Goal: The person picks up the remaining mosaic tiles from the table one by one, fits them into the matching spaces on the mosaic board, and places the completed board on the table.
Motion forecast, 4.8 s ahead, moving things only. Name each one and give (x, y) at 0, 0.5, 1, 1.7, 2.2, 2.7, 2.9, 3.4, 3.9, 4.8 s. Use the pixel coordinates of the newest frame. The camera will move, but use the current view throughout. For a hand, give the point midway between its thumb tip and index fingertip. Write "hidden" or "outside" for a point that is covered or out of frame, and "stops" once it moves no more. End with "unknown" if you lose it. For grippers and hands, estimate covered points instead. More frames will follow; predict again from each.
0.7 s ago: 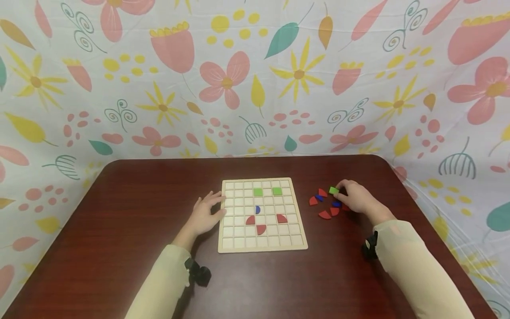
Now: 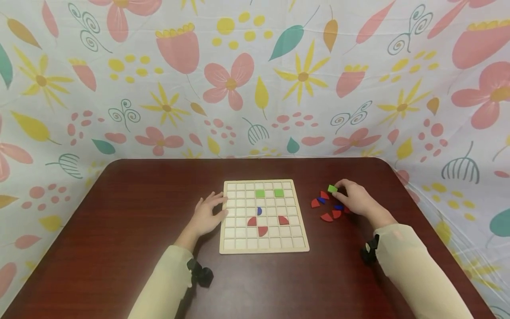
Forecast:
green square tile: (332, 189) (324, 186) (316, 188) (307, 191) (299, 193) (292, 194) (290, 195) (284, 194) (278, 195) (271, 194)
right hand: (343, 191) (335, 188) (327, 189) (317, 192) (308, 193) (302, 195) (300, 196) (293, 195) (286, 195) (281, 194)

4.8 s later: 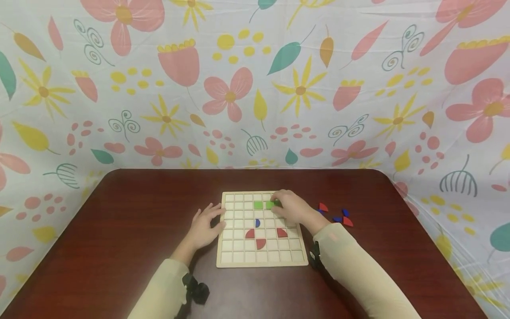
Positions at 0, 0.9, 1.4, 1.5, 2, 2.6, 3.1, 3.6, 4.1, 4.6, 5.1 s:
right hand: (279, 205) (278, 207) (278, 206) (277, 206) (277, 206) (280, 204) (289, 202) (300, 204) (315, 205) (329, 209) (332, 212)

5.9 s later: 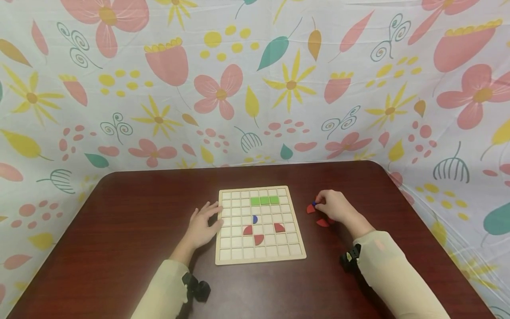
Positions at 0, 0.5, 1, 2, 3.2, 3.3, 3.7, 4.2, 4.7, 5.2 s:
blue semicircle tile: (315, 204) (315, 204) (314, 199) (298, 206) (279, 210) (277, 210) (270, 211) (262, 212) (258, 212) (255, 212)
right hand: (325, 205) (325, 205) (323, 198) (307, 201) (286, 204) (285, 204) (278, 206) (270, 208) (265, 207) (264, 208)

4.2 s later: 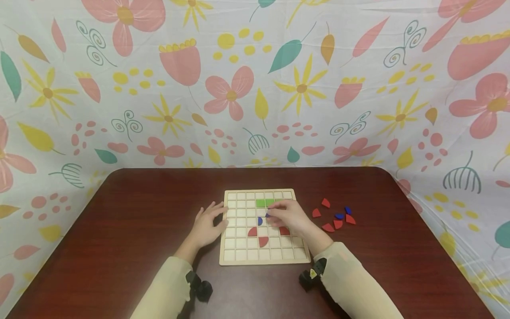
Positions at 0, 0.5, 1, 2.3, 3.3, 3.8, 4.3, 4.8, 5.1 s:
right hand: (276, 210) (271, 209) (269, 210) (264, 210) (267, 212) (270, 212) (274, 214) (280, 215) (287, 215)

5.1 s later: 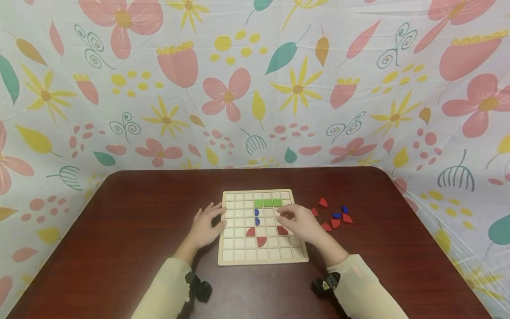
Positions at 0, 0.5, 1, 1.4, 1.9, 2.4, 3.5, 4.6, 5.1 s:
right hand: (285, 215) (296, 214) (309, 210) (324, 204) (339, 202) (351, 205) (350, 216) (347, 215) (343, 215)

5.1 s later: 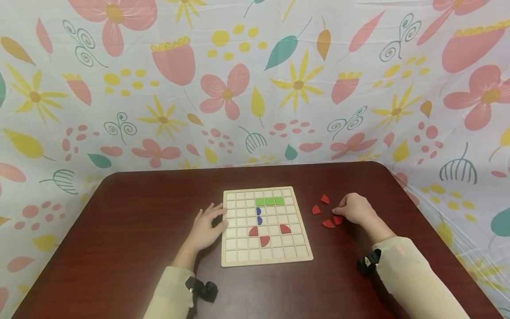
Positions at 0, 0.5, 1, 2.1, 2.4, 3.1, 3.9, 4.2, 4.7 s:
blue semicircle tile: (335, 212) (334, 206) (331, 205) (331, 199) (326, 200) (314, 202) (303, 208) (300, 210) (295, 210)
right hand: (345, 212) (344, 206) (341, 209) (338, 201) (333, 201) (321, 201) (311, 202) (307, 203) (302, 205)

